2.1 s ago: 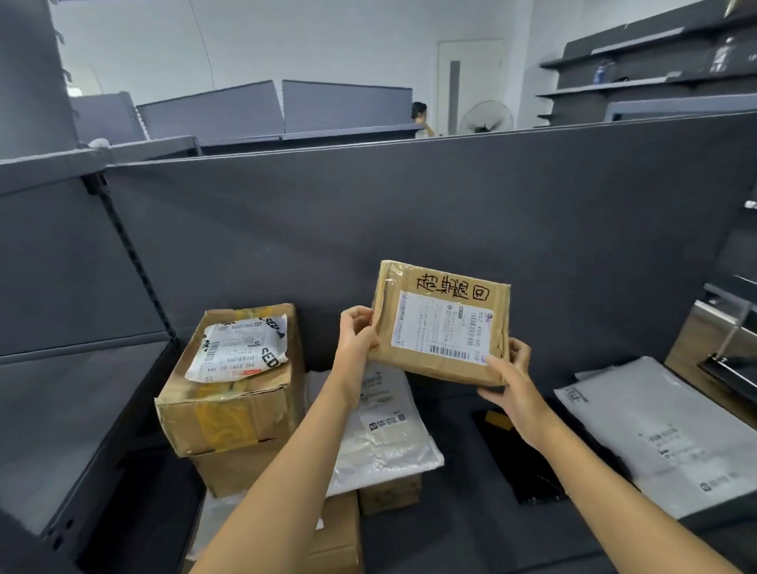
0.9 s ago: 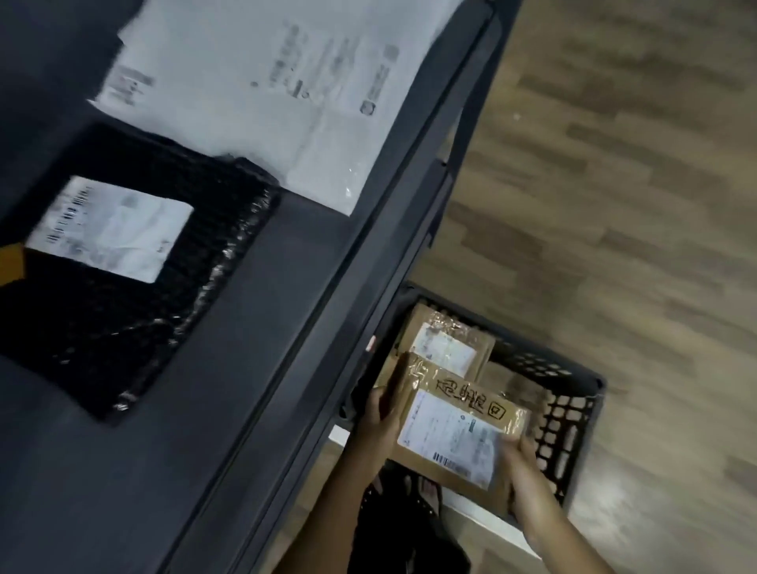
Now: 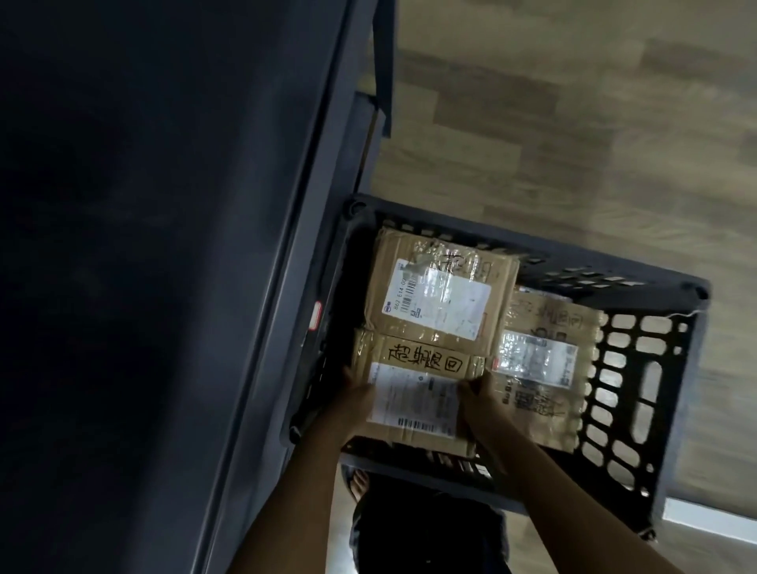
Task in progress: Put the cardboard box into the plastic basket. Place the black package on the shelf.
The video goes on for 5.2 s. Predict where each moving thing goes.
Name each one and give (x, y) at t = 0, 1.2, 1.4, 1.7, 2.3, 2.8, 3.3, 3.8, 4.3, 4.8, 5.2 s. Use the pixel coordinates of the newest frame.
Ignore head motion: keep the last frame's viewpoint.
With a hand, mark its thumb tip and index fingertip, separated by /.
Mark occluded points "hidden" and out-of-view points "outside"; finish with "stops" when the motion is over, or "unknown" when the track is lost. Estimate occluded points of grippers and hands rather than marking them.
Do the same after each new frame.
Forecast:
small cardboard box with handwriting and label: (415, 394) (379, 408) stops

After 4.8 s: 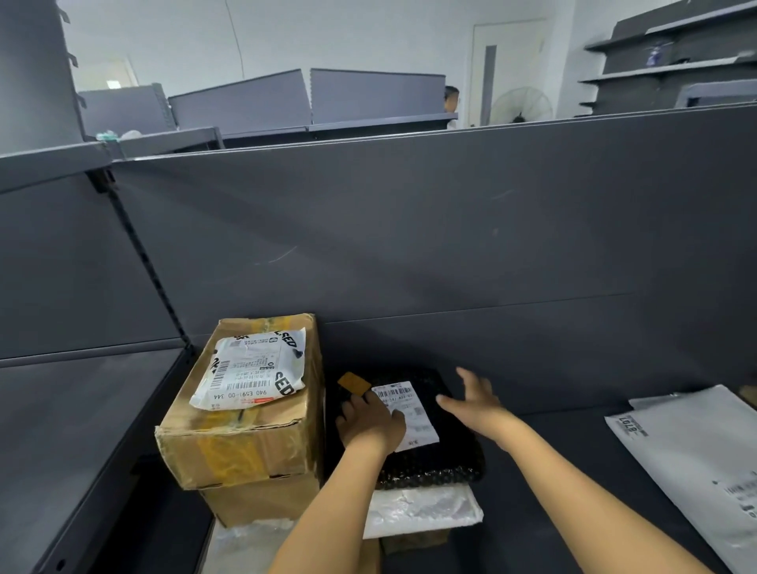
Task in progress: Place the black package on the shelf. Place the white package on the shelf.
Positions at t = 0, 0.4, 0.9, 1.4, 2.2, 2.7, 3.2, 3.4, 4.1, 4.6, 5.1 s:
black bubble mailer with orange sticker: (408, 426) (416, 427) (397, 423) (395, 427) (401, 428) (378, 428) (379, 418) stops
white padded mailer printed 8707: (700, 462) (700, 462) (700, 462) (700, 462) (700, 462) (700, 462) (700, 462) (700, 462) (700, 462) (753, 468) outside
left hand: (394, 408)/(364, 389) (405, 415)/(372, 388) (389, 423)/(359, 404) (387, 416)/(355, 397) (390, 409)/(359, 384) (459, 399)/(435, 377) (654, 454)/(623, 426) (697, 484)/(666, 455) (662, 475)/(643, 463) (647, 456)/(622, 443) (712, 434)/(708, 425)
right hand: (434, 394)/(455, 364) (428, 408)/(440, 388) (441, 428)/(444, 427) (440, 415)/(459, 403) (435, 410)/(447, 398) (502, 405)/(513, 391) (756, 486)/outside outside outside outside outside

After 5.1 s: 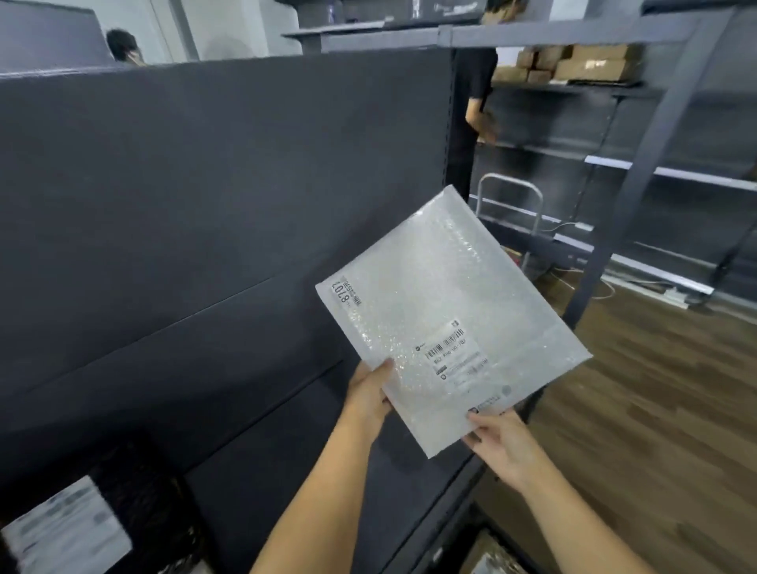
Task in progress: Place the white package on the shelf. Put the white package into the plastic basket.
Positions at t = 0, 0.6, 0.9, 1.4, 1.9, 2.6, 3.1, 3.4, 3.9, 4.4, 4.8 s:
white padded mailer printed 8707: (450, 322) (311, 335) (183, 337) (98, 365) (254, 378) (357, 482) (295, 488) (289, 484) stops
left hand: (395, 362)/(393, 354) (215, 367)/(216, 349) (46, 413)/(50, 390) outside (123, 419)/(91, 397) (335, 529)/(283, 498) (306, 512)/(260, 494) (298, 496)/(255, 482) (283, 481)/(252, 468) (386, 428)/(369, 398) (434, 418)/(416, 389)
right hand: (465, 418)/(470, 387) (390, 355)/(396, 337) (262, 336)/(269, 324) (200, 355)/(201, 338) (318, 356)/(317, 346) (405, 452)/(398, 435) (345, 452)/(341, 432) (334, 450)/(341, 426) (333, 463)/(324, 434) (467, 430)/(470, 400) (491, 419)/(506, 393)

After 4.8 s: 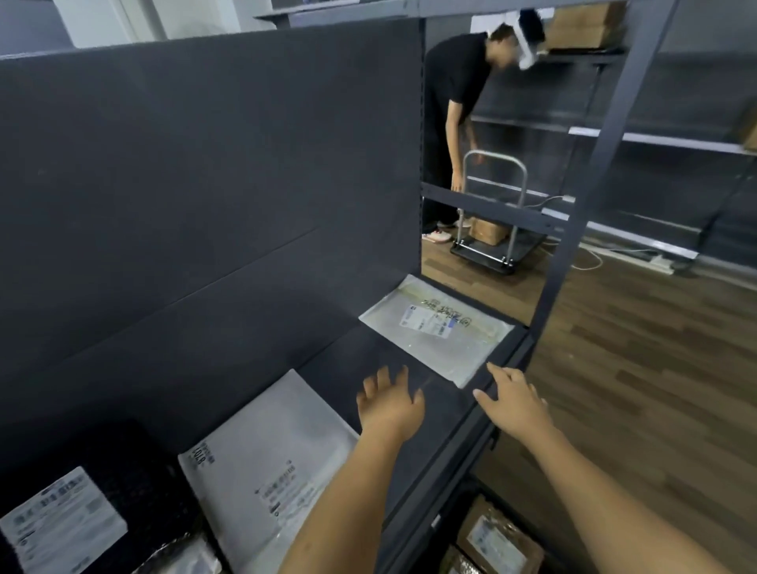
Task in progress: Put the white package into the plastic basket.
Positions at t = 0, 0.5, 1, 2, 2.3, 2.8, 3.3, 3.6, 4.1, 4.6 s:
white padded mailer with handwriting and yellowish tape: (438, 327) (438, 327) (434, 324) (367, 317) (265, 342) (124, 352) (118, 360) (131, 371) (214, 385) (514, 495)
left hand: (418, 389)/(400, 364) (400, 370)/(389, 351) (400, 361)/(388, 344) (268, 347)/(269, 349) (116, 404)/(120, 407) outside outside outside (1, 457)/(18, 441) (407, 469)/(407, 465)
right hand: (473, 387)/(488, 362) (455, 372)/(463, 370) (451, 358)/(466, 363) (436, 343)/(427, 327) (355, 344)/(343, 327) (224, 342)/(231, 320) (217, 349)/(224, 334) (219, 356)/(226, 339) (306, 393)/(313, 372) (614, 569)/(618, 540)

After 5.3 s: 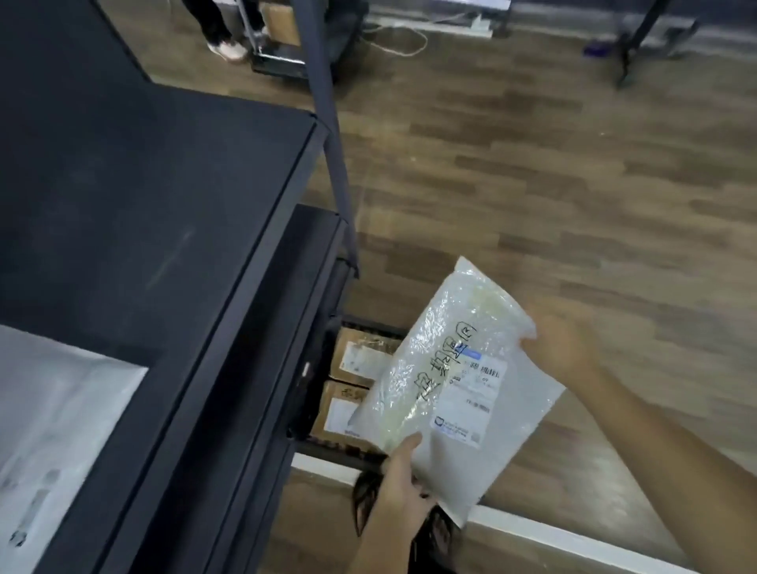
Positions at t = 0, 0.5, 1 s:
white padded mailer with handwriting and yellowish tape: (459, 388) (436, 410) (425, 403)
right hand: (525, 338)/(519, 310) (434, 391)/(439, 355) (421, 384)/(440, 364)

